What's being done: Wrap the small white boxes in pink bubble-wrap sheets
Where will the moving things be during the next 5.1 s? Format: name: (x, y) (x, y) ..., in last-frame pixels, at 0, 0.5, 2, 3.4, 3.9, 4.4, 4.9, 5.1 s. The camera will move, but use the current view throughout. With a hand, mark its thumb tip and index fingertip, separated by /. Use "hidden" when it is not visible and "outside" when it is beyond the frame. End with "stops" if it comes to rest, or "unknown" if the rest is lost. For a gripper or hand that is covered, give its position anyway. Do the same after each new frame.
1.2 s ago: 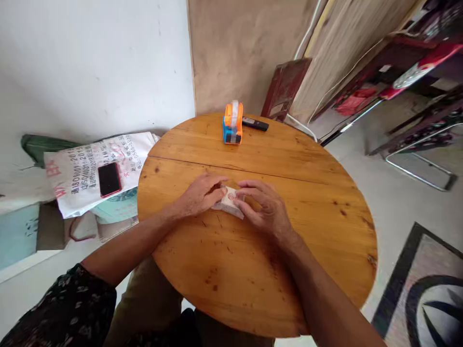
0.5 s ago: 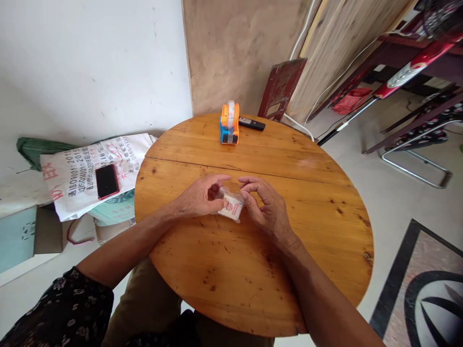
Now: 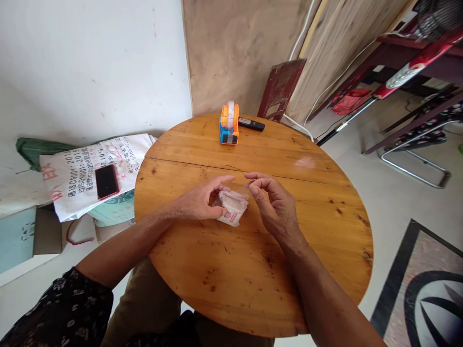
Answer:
pink bubble-wrap sheet: (232, 206) (232, 206) (243, 200) (243, 198) (243, 201) (238, 199) (235, 194) (234, 191)
left hand: (228, 214)/(237, 178) (227, 214)/(234, 175) (232, 224)/(244, 183) (237, 209)/(233, 182) (223, 198)/(222, 199) (213, 181)/(210, 172) (208, 176)/(206, 181) (202, 174)/(200, 182)
right hand: (253, 186)/(250, 191) (244, 197)/(242, 180) (262, 175)/(260, 178) (258, 189)/(259, 197) (263, 190)/(264, 199) (268, 193)/(269, 198) (266, 183)/(266, 194) (271, 181)/(273, 194)

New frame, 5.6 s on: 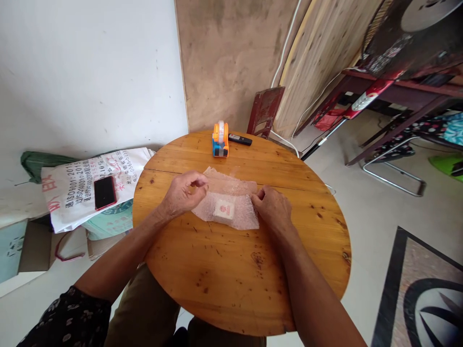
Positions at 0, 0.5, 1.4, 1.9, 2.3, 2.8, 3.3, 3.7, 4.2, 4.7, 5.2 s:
small white box with red logo: (224, 210) (224, 210) (224, 210) (222, 205) (258, 196) (285, 208) stops
pink bubble-wrap sheet: (227, 200) (222, 206) (222, 216) (221, 211) (222, 209) (215, 208) (220, 209) stops
left hand: (205, 186)/(206, 185) (198, 260)/(220, 256) (216, 225)/(222, 187) (225, 223)/(217, 179) (227, 230)/(224, 190) (227, 227)/(225, 192) (220, 229)/(219, 193) (203, 234)/(206, 193) (221, 231)/(228, 209) (225, 245)/(231, 214) (224, 245)/(231, 214)
right hand: (254, 195)/(258, 200) (255, 194)/(255, 196) (253, 191)/(251, 188) (226, 216)/(219, 195) (263, 204)/(258, 189) (229, 232)/(219, 223) (237, 199)/(234, 189) (238, 198)/(239, 187) (239, 198)/(239, 187) (242, 195)/(242, 186) (243, 194)/(243, 186)

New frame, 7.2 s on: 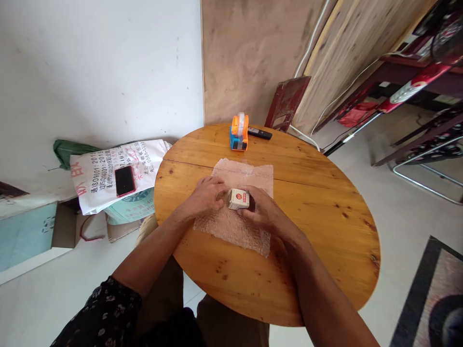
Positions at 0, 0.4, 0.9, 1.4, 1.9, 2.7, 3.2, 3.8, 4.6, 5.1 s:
pink bubble-wrap sheet: (237, 206) (237, 206) (237, 206) (237, 206) (238, 204) (239, 194) (241, 190) (242, 193) (240, 191) (243, 188)
left hand: (219, 199)/(227, 195) (219, 199)/(227, 194) (218, 199)/(227, 195) (213, 215)/(222, 208) (213, 229)/(218, 227) (227, 209)/(229, 209) (230, 199)/(231, 198) (238, 199)/(235, 197) (238, 198)/(237, 195) (240, 195)/(237, 193)
right hand: (242, 210)/(237, 194) (240, 209)/(237, 194) (240, 210)/(236, 196) (239, 210)/(233, 193) (240, 210)/(235, 190) (241, 209)/(235, 195) (257, 193)/(246, 184) (251, 199)/(257, 202) (249, 202)/(242, 202) (242, 203)/(234, 203)

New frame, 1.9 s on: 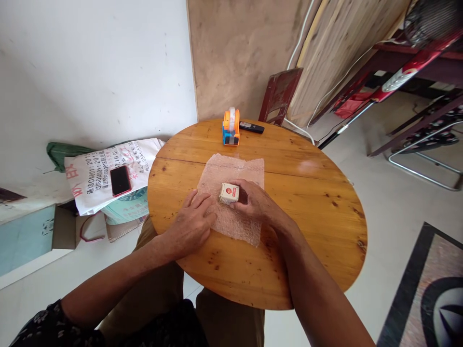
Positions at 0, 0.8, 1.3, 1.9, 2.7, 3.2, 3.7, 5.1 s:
pink bubble-wrap sheet: (231, 198) (232, 187) (234, 184) (235, 186) (233, 185) (236, 182) (236, 184) (245, 188)
left hand: (206, 222)/(212, 221) (219, 202)/(220, 203) (222, 192)/(223, 192) (229, 192)/(227, 191) (229, 191)/(228, 189) (231, 188)/(229, 187) (211, 190)/(212, 186) (230, 199)/(231, 200)
right hand: (232, 203)/(227, 184) (233, 202)/(228, 189) (247, 185)/(237, 177) (242, 192)/(248, 194) (241, 195)/(234, 195) (234, 196)/(226, 197) (225, 201)/(222, 195) (249, 192)/(237, 180)

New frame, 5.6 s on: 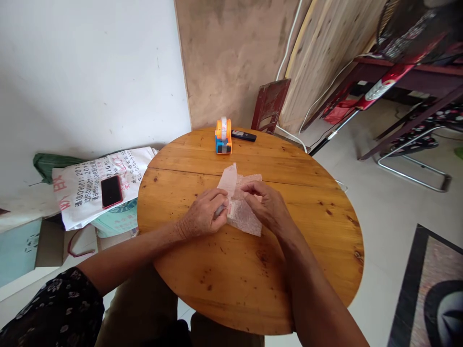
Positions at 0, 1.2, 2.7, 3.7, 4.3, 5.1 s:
left hand: (224, 209)/(228, 207) (226, 209)/(234, 204) (221, 209)/(230, 192) (224, 214)/(234, 202) stops
right hand: (248, 194)/(241, 192) (245, 207)/(257, 191) (236, 209)/(237, 184) (255, 185)/(256, 180) (248, 174)/(253, 171) (237, 176)/(245, 180)

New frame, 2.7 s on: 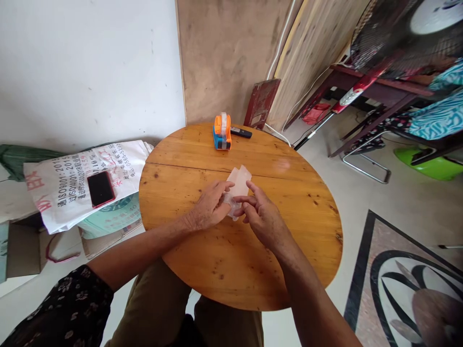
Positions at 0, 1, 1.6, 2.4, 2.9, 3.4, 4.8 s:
left hand: (228, 204)/(236, 188) (230, 209)/(239, 197) (229, 210)/(241, 197) (229, 210)/(241, 197) (230, 212)/(245, 199) (231, 210)/(243, 201) (229, 206)/(231, 194)
right hand: (243, 203)/(242, 180) (257, 181)/(256, 176) (249, 170)/(251, 167) (239, 172)/(246, 175) (239, 172)/(245, 176) (241, 167)/(242, 171) (244, 171)/(242, 175)

